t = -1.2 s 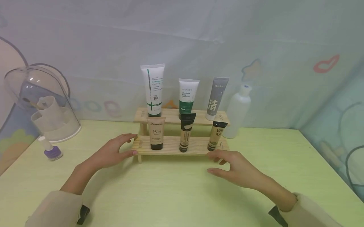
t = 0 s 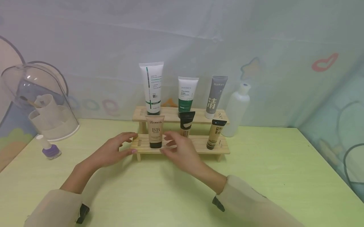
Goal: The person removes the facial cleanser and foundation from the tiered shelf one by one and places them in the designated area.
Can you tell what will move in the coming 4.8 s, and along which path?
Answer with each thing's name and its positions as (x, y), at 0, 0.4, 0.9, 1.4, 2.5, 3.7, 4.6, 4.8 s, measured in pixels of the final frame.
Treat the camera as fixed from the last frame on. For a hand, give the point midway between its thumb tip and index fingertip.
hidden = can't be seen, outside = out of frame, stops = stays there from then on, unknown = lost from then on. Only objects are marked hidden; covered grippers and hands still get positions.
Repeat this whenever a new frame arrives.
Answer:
beige BB cream tube: (155, 131) (155, 131) (155, 132) (155, 132) (170, 149) (246, 149) (252, 144) (251, 144)
right hand: (162, 140) (160, 136) (158, 133) (158, 134) (172, 149) (242, 150) (249, 138) (247, 138)

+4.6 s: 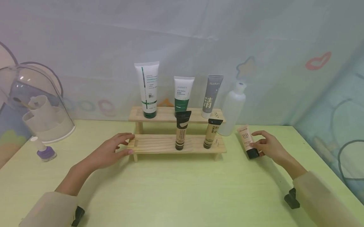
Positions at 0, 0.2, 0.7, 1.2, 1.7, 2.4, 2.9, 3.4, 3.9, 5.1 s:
right hand: (245, 137) (244, 137) (243, 138) (244, 141) (245, 142) (242, 143) (224, 151) (209, 153) (195, 150) (181, 135)

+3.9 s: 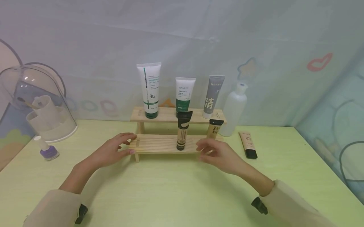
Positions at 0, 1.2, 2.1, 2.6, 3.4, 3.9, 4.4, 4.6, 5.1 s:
slim black and beige foundation tube: (183, 131) (183, 130) (183, 132) (184, 137) (212, 151) (242, 146) (260, 138) (263, 136) (263, 139)
right hand: (196, 150) (182, 135) (181, 136) (183, 140) (209, 153) (237, 148) (254, 139) (257, 137) (257, 139)

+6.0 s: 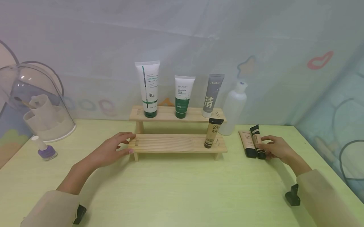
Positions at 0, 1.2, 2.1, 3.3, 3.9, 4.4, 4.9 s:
right hand: (252, 140) (252, 140) (255, 141) (223, 140) (212, 137) (209, 136) (208, 136)

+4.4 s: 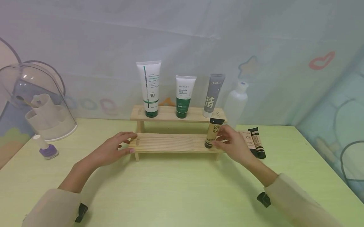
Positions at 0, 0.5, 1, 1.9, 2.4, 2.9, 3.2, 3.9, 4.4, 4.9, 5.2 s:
small gold foundation tube with black cap: (213, 133) (213, 133) (216, 135) (235, 135) (251, 134) (267, 136) (269, 140) (268, 143) stops
right hand: (210, 136) (209, 136) (213, 136) (231, 136) (245, 135) (261, 135) (264, 137) (261, 139) stops

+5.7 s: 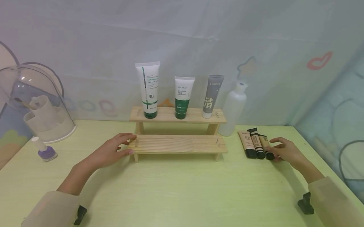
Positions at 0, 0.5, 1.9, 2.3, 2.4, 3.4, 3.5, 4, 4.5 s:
right hand: (261, 142) (263, 143) (232, 135) (222, 133) (219, 132) (187, 125) (184, 124) (169, 122) (162, 114)

